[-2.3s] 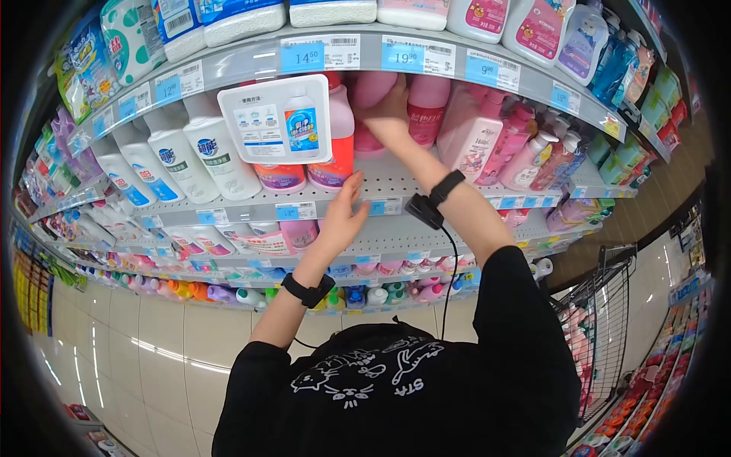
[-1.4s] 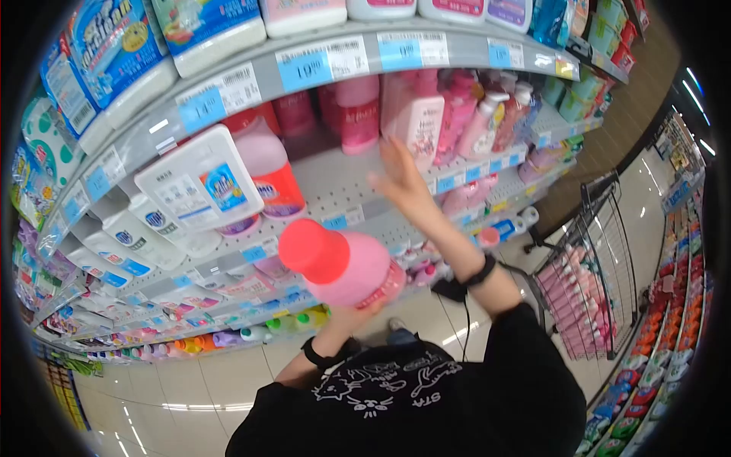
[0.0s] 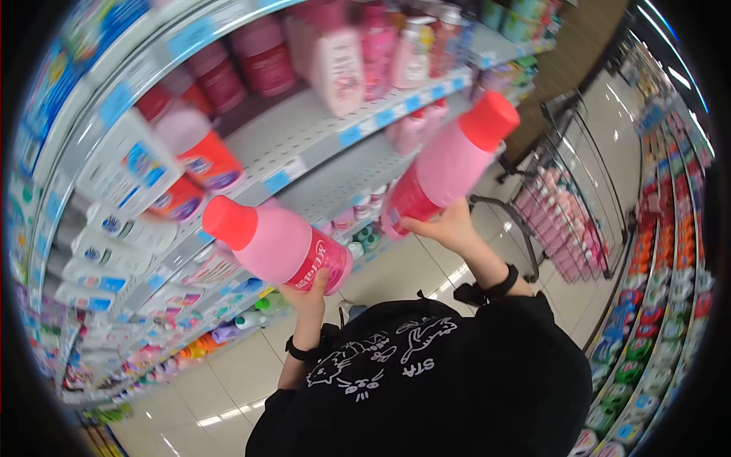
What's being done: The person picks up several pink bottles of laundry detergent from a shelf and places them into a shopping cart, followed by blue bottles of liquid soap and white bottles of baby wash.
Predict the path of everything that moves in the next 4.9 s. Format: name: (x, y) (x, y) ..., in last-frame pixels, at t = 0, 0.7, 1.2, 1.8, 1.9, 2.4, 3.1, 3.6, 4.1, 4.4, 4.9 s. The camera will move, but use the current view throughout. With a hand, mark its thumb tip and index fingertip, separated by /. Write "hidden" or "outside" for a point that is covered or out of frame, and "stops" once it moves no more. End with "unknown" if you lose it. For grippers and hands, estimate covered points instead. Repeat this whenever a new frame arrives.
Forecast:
pink detergent bottle with red cap: (280, 246) (563, 196) (592, 159) (576, 151) (574, 156) (585, 162) (579, 187) (568, 190) (570, 197) stops
pink detergent bottle with red cap: (448, 166) (615, 322) (636, 254) (576, 186) (571, 189) (585, 177) (575, 187) stops
left hand: (321, 270)/(280, 254) (570, 215)/(561, 197) (598, 167)/(592, 159) (584, 160)/(575, 153) (582, 165)/(573, 160) (594, 174)/(584, 165) (592, 192)/(587, 177) (583, 211)/(573, 201) (546, 249)/(529, 239) (505, 285)/(484, 274) (324, 180)/(290, 169)
right hand: (404, 227)/(420, 171) (594, 322)/(608, 323) (621, 252)/(632, 256) (578, 203)/(583, 188) (573, 205)/(578, 190) (584, 179)/(589, 172) (576, 196)/(582, 194) (566, 204)/(576, 197) (586, 161)/(586, 156) (544, 170)/(540, 155) (279, 113)/(270, 82)

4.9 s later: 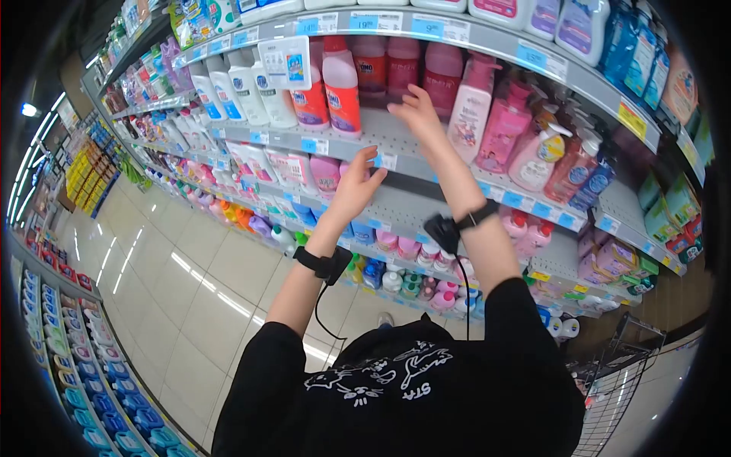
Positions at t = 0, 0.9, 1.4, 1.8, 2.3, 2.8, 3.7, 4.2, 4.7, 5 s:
pink detergent bottle with red cap: (402, 69) (406, 79) (402, 85) (418, 192) outside outside (579, 434) (567, 436) (562, 442) (562, 442)
left hand: (384, 172)/(374, 148) (372, 171)/(379, 145) (364, 162)/(370, 150) (386, 217)/(394, 180) (481, 452)/(520, 441) outside (583, 404)/(590, 403) (570, 416)/(588, 404) (517, 395)/(528, 371) (432, 369)/(429, 342)
right hand: (390, 106)/(410, 89) (387, 67)/(425, 63) (377, 94)/(420, 91) (371, 202)/(433, 182) (488, 446)/(518, 454) outside (567, 439)/(576, 444) (557, 441)/(569, 442) (578, 420)/(588, 415) (555, 378)/(576, 363)

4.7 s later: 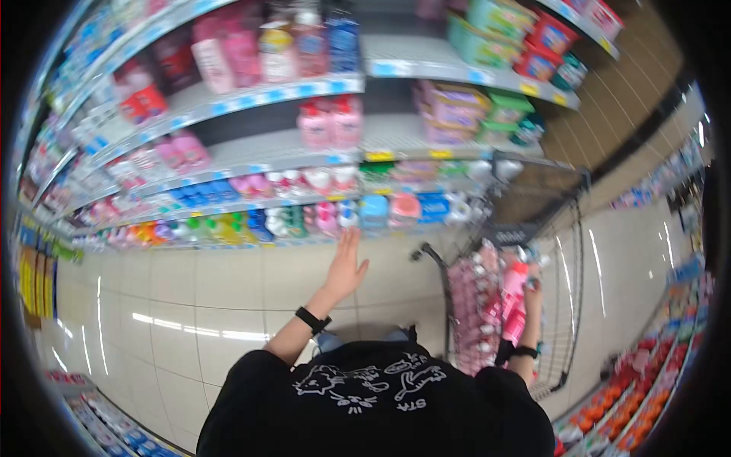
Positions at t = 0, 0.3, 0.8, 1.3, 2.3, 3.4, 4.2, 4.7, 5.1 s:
pink detergent bottle with red cap: (207, 46) (207, 46) (207, 46) (207, 45) (159, 91) (438, 407) (534, 374) (528, 366) (525, 364)
left hand: (365, 263)/(356, 232) (246, 253)/(224, 225) (177, 142)/(163, 129) (202, 53)/(192, 48) (160, 102)/(149, 97) (401, 419)/(428, 399) (507, 294)/(512, 286) (500, 285)/(506, 281) (499, 285)/(505, 281)
right hand: (517, 287)/(528, 278) (392, 229)/(412, 205) (202, 144)/(214, 108) (189, 97)/(198, 71) (177, 140)/(186, 117) (395, 412)/(457, 425) (529, 368)/(543, 383) (520, 361)/(540, 373) (517, 366)/(536, 370)

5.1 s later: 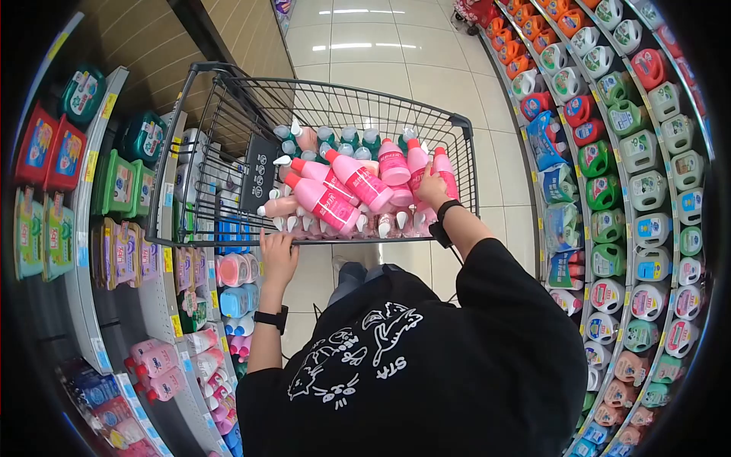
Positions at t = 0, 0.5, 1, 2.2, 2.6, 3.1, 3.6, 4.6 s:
pink detergent bottle with red cap: outside outside outside outside (104, 423) (125, 455) outside outside
left hand: (296, 248)/(292, 238) (319, 329)/(302, 319) outside outside outside outside outside outside
right hand: (418, 191)/(432, 163) (442, 229)/(444, 214) (359, 369)/(339, 356) outside (116, 434)/(101, 422) outside/(112, 443) outside outside

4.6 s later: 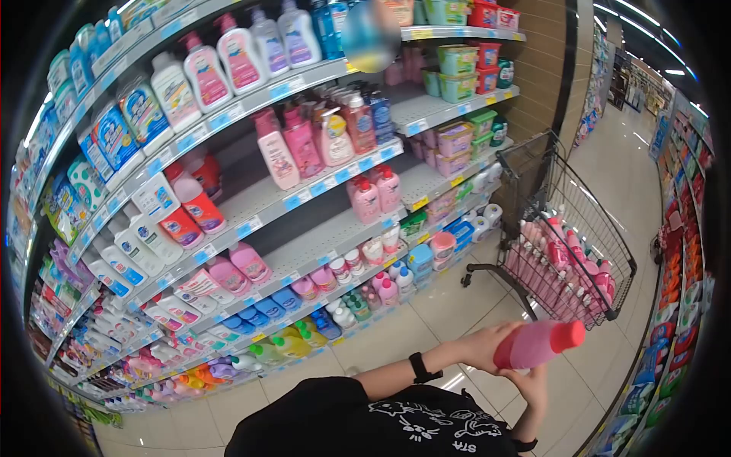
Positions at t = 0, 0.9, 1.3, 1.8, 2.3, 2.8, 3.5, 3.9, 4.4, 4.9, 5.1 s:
pink detergent bottle with red cap: (537, 344) (642, 273) (613, 247) (553, 232) (550, 257) (539, 255) stops
blue liquid soap pump bottle: (329, 27) (329, 27) (329, 27) (329, 27) (329, 27) (329, 27) (329, 27) (335, 26) (413, 40) (548, 193) (596, 229)
left hand: (501, 375)/(524, 321) (623, 285)/(634, 266) (579, 253)/(580, 247) (569, 246)/(568, 243) (566, 247)/(568, 241) (483, 197)/(471, 180) (301, 41)/(289, 35) (339, 32)/(319, 29) (407, 58)/(389, 32) (531, 197)/(532, 176) (582, 221)/(587, 213)
right hand: (496, 377)/(520, 344) (623, 277)/(635, 276) (606, 250)/(612, 246) (558, 245)/(562, 233) (547, 263)/(544, 258) (576, 183)/(569, 170) (387, 18)/(383, 2) (343, 45)/(349, 21) (399, 62)/(408, 44) (516, 210)/(538, 201) (569, 237)/(590, 238)

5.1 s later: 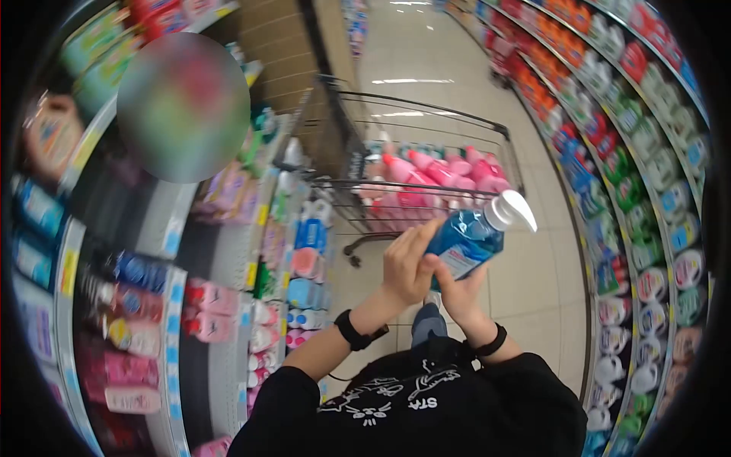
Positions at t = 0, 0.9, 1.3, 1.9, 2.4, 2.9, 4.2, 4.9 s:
blue liquid soap pump bottle: (468, 240) (368, 144) (374, 168) (372, 170) (370, 164) (370, 168) hidden hidden
left hand: (439, 256)/(438, 217) (364, 153)/(360, 157) (358, 172)/(355, 172) (358, 172)/(353, 171) (357, 170)/(352, 170) (356, 169)/(350, 168) (70, 247)/(66, 240) (51, 262)/(43, 258)
right hand: (431, 265)/(461, 232) (363, 145)/(372, 144) (371, 174)/(380, 163) (367, 171)/(378, 167) (365, 165)/(378, 162) (362, 169)/(380, 166) (93, 181)/(82, 166) (37, 237)/(34, 172)

